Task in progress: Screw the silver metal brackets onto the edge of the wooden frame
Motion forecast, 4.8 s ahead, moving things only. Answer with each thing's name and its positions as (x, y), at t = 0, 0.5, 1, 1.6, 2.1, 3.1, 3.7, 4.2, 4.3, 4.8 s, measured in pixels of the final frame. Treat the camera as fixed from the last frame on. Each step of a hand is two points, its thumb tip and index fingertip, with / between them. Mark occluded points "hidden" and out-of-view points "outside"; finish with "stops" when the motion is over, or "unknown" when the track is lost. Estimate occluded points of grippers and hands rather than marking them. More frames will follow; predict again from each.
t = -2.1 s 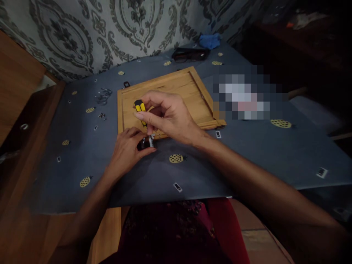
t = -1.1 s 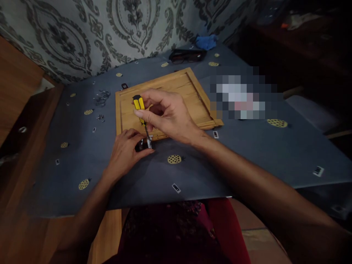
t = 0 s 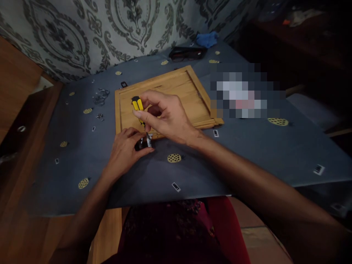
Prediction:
yellow and black screwdriver: (140, 111) (140, 111) (140, 111) (133, 113) (132, 116) (135, 115) (139, 112) (136, 116) stops
right hand: (131, 112)/(139, 110) (132, 112)/(135, 108) (132, 112)/(138, 110) (125, 116)/(125, 111) (119, 119)/(130, 112) (121, 117)/(137, 115) (126, 114)/(141, 112) (126, 119)/(142, 116) (127, 119)/(141, 116) (125, 122)/(138, 118)

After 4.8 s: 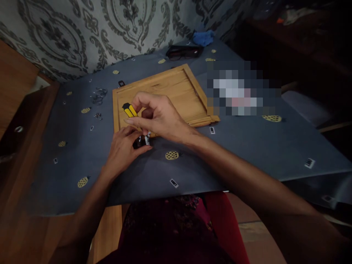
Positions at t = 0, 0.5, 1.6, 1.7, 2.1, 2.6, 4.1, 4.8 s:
yellow and black screwdriver: (133, 115) (133, 117) (137, 113) (137, 113) (141, 111) (143, 109) (134, 117) (135, 116)
right hand: (122, 120)/(136, 115) (122, 122)/(138, 118) (125, 117)/(143, 112) (126, 116)/(142, 113) (132, 113)/(146, 113) (130, 114)/(145, 111) (126, 122)/(135, 121) (127, 119)/(138, 123)

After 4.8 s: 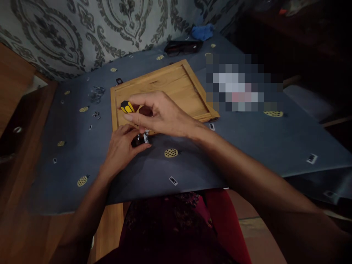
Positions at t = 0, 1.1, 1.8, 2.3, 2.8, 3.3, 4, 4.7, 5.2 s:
yellow and black screwdriver: (131, 113) (137, 107) (135, 112) (134, 115) (133, 116) (138, 103) (134, 111) (133, 114) (135, 109)
right hand: (123, 116)/(135, 120) (116, 108)/(143, 107) (121, 115)/(137, 112) (117, 120)/(141, 113) (120, 121)/(142, 115) (116, 104)/(147, 103) (118, 112)/(142, 112) (126, 117)/(138, 116) (120, 111)/(142, 107)

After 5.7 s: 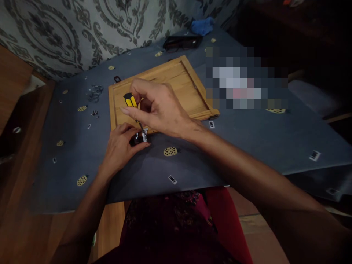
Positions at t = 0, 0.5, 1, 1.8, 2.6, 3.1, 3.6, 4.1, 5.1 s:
yellow and black screwdriver: (133, 107) (132, 110) (129, 114) (133, 106) (131, 110) (131, 112) (135, 103) (134, 109) (131, 115)
right hand: (119, 109)/(138, 106) (121, 111)/(139, 107) (120, 118)/(137, 116) (118, 104)/(142, 106) (118, 111)/(137, 110) (117, 115)/(141, 114) (114, 101)/(141, 108) (115, 107)/(141, 110) (115, 118)/(139, 113)

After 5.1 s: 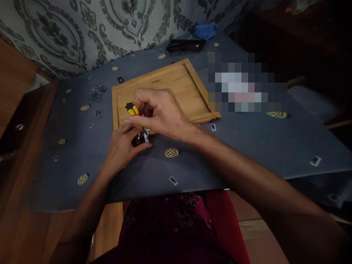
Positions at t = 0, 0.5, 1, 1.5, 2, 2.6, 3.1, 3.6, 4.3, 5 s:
yellow and black screwdriver: (135, 115) (135, 112) (137, 110) (136, 112) (135, 114) (133, 116) (131, 118) (138, 101) (135, 112) (135, 115)
right hand: (119, 118)/(143, 114) (117, 112)/(140, 117) (120, 109)/(144, 112) (120, 113)/(139, 111) (122, 119)/(143, 114) (118, 118)/(141, 121) (117, 121)/(138, 123) (117, 98)/(153, 105) (118, 111)/(142, 113) (125, 120)/(141, 124)

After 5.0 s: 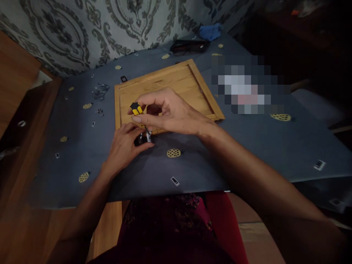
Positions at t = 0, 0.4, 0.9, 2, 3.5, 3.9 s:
yellow and black screwdriver: (139, 114) (138, 115) (143, 108) (143, 108) stops
right hand: (130, 119)/(145, 123) (122, 117)/(147, 118) (125, 107)/(151, 110) (125, 108)/(149, 111) (127, 110)/(149, 112) (124, 113)/(149, 114)

